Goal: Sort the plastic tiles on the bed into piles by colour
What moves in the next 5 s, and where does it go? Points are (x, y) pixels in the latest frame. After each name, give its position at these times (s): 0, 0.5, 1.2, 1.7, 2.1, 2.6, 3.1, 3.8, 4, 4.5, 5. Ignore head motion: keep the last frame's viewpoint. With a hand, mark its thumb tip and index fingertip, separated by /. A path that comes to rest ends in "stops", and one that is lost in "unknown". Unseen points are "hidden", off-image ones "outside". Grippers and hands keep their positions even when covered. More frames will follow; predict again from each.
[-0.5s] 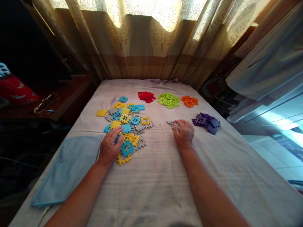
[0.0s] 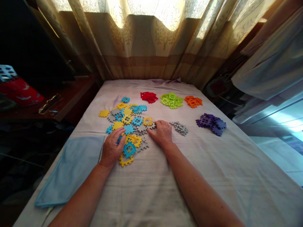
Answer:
grey plastic tile: (151, 126) (172, 118) (179, 123) (180, 124) hidden hidden hidden hidden hidden hidden hidden
grey plastic tile: (142, 128) (142, 128) (142, 128) (143, 129) (162, 121) (173, 123) (173, 123) hidden hidden hidden hidden
grey plastic tile: (141, 132) (141, 132) (141, 132) (141, 132) (141, 132) (141, 132) (142, 132) (175, 123) stops
left hand: (124, 137)/(126, 131) (124, 136)/(126, 131) (124, 136)/(126, 132) (124, 137)/(126, 131) (124, 137)/(126, 131) (124, 137)/(126, 131) (125, 137)/(127, 132) (125, 137)/(126, 132) (125, 137)/(126, 131) (130, 141)/(131, 136) (126, 139)/(130, 135)
right hand: (149, 129)/(154, 125) (170, 120)/(175, 116) (172, 122)/(176, 119) (139, 133)/(145, 130) (163, 125)/(163, 120) (175, 126)/(175, 121) (146, 135)/(144, 131) (179, 128)/(177, 129) (182, 126)/(180, 126) (147, 148)/(143, 137) (149, 151)/(146, 140)

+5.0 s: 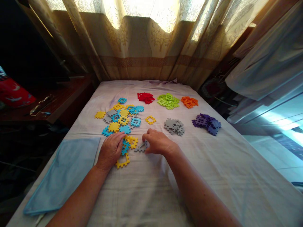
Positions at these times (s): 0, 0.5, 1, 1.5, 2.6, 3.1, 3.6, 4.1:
grey plastic tile: (142, 147) (170, 124) stops
grey plastic tile: hidden hidden hidden hidden (132, 126) (134, 126) (178, 116) (177, 122)
blue lattice tile: (135, 122) (135, 122) (135, 122) (135, 121) hidden hidden (147, 124) (147, 124)
blue open-frame tile: (125, 148) (126, 149) (126, 149) (126, 156) stops
right hand: (146, 152)/(143, 141) (171, 128)/(172, 125) (175, 121)/(178, 124) (136, 129)/(132, 122) (132, 131)/(130, 122) (134, 132)/(136, 123) (176, 117)/(181, 118) (175, 116)/(179, 116)

